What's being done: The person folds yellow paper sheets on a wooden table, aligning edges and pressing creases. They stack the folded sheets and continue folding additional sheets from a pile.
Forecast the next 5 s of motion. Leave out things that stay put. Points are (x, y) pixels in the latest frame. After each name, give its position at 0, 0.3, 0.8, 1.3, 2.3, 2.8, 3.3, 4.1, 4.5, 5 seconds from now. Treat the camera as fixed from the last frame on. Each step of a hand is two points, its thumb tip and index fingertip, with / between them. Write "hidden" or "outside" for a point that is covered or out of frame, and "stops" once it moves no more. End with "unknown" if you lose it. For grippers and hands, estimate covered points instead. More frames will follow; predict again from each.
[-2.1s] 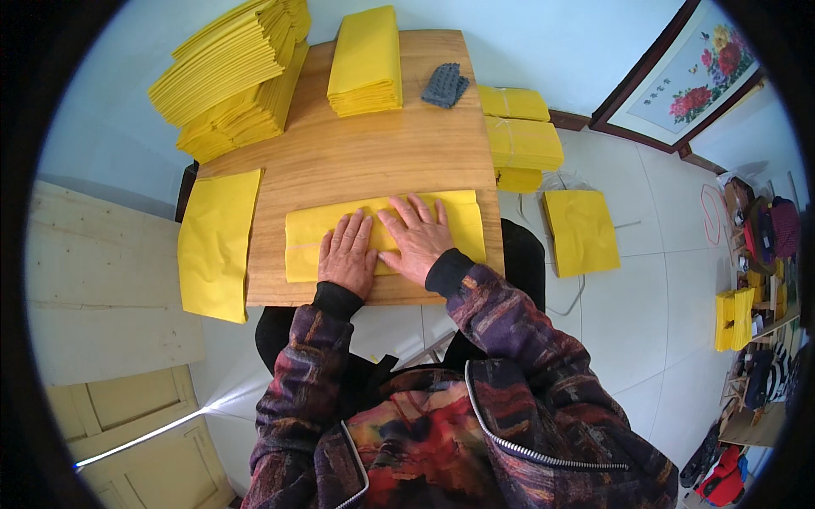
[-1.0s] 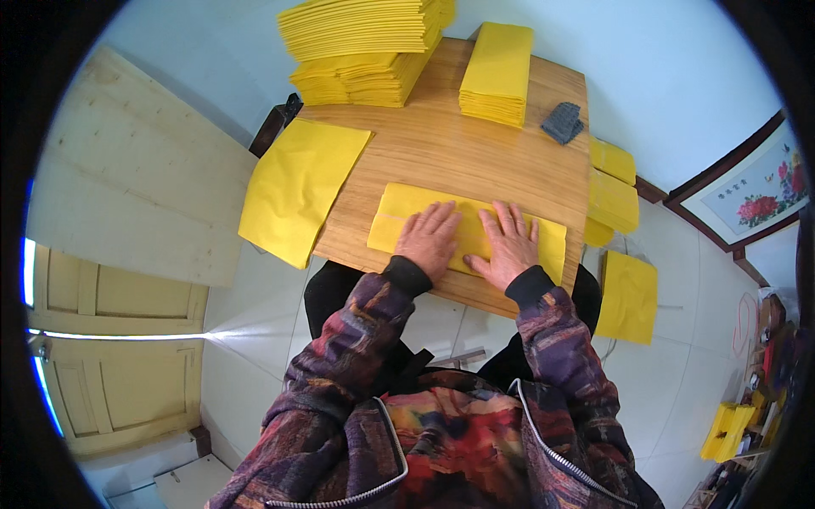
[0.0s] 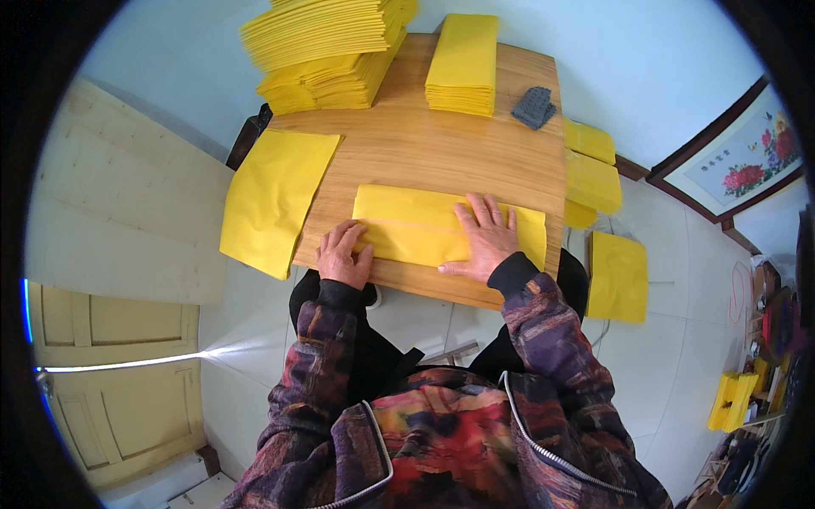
left hand: (365, 249)/(361, 229) (361, 247)/(359, 228) (432, 280)/(439, 244) (444, 282)/(442, 236) (430, 245)/(438, 219) (437, 244)/(441, 212) (435, 242)/(440, 210) (461, 243)/(456, 207) (397, 223)/(382, 189) (388, 222)/(376, 190)
right hand: (445, 269)/(462, 207) (444, 261)/(459, 207) (445, 251)/(457, 206) (453, 244)/(462, 206) (449, 238)/(457, 206) (449, 234)/(455, 205) (435, 248)/(447, 212) (472, 247)/(492, 206) (473, 250)/(496, 208) (392, 239)/(411, 197)

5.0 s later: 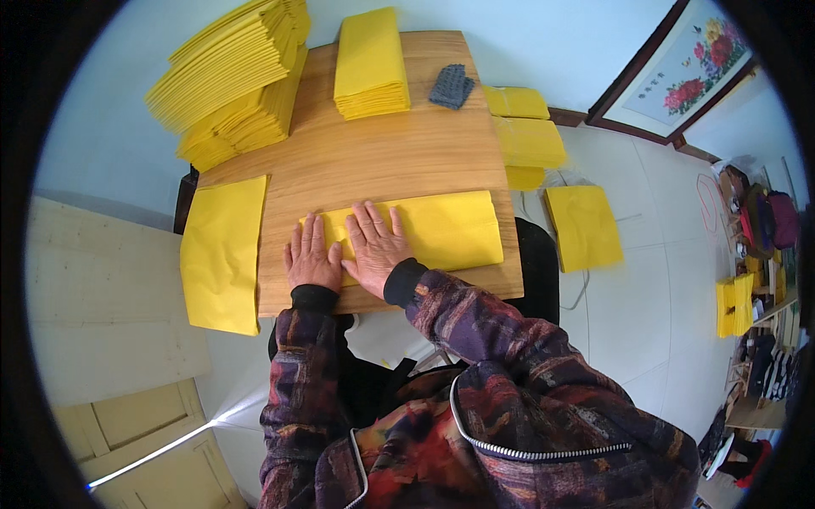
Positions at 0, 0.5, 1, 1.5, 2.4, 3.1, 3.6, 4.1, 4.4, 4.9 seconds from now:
folded yellow paper sheet: (399, 238) (404, 237) (400, 238) (399, 229) (445, 262) (427, 168) (360, 46) (367, 54) stops
left hand: (337, 246)/(316, 217) (337, 244)/(317, 216) (336, 245)/(316, 218) (339, 244)/(314, 222) (404, 308)/(405, 304) (413, 231)/(413, 200) (343, 62)/(343, 56) (347, 72)/(345, 68) (342, 78)/(341, 75) (334, 75)/(331, 71)
right hand: (345, 262)/(351, 215) (460, 240)/(485, 190) (385, 258)/(398, 208) (489, 247)/(503, 218) (464, 307)/(458, 307) (463, 225)/(463, 205) (376, 67)/(385, 62) (377, 70)/(392, 65) (382, 69)/(397, 61) (383, 67)/(399, 59)

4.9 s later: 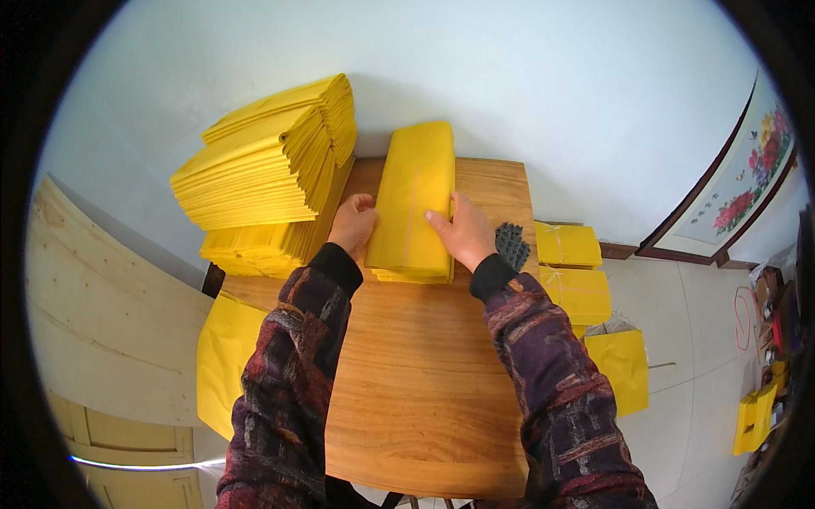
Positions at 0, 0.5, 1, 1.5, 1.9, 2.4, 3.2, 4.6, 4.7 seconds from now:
thin pile of flat yellow paper sheets: (229, 356) (229, 356) (229, 356) (229, 356) (241, 366) (246, 370) (323, 392) (304, 420) (304, 421)
left hand: (377, 208)/(375, 198) (433, 216)/(426, 195) (425, 206)/(414, 167) (281, 437)/(261, 420) (252, 404)/(254, 399) (275, 407)/(266, 399) (329, 440)/(331, 429) (352, 475)/(340, 450) (351, 474)/(340, 450)
right hand: (430, 215)/(450, 202) (435, 222)/(448, 199) (469, 255)/(482, 218) (467, 432)/(468, 413) (445, 464)/(439, 444) (446, 470)/(444, 452) (456, 475)/(458, 459) (491, 300)/(494, 289) (475, 334)/(476, 325)

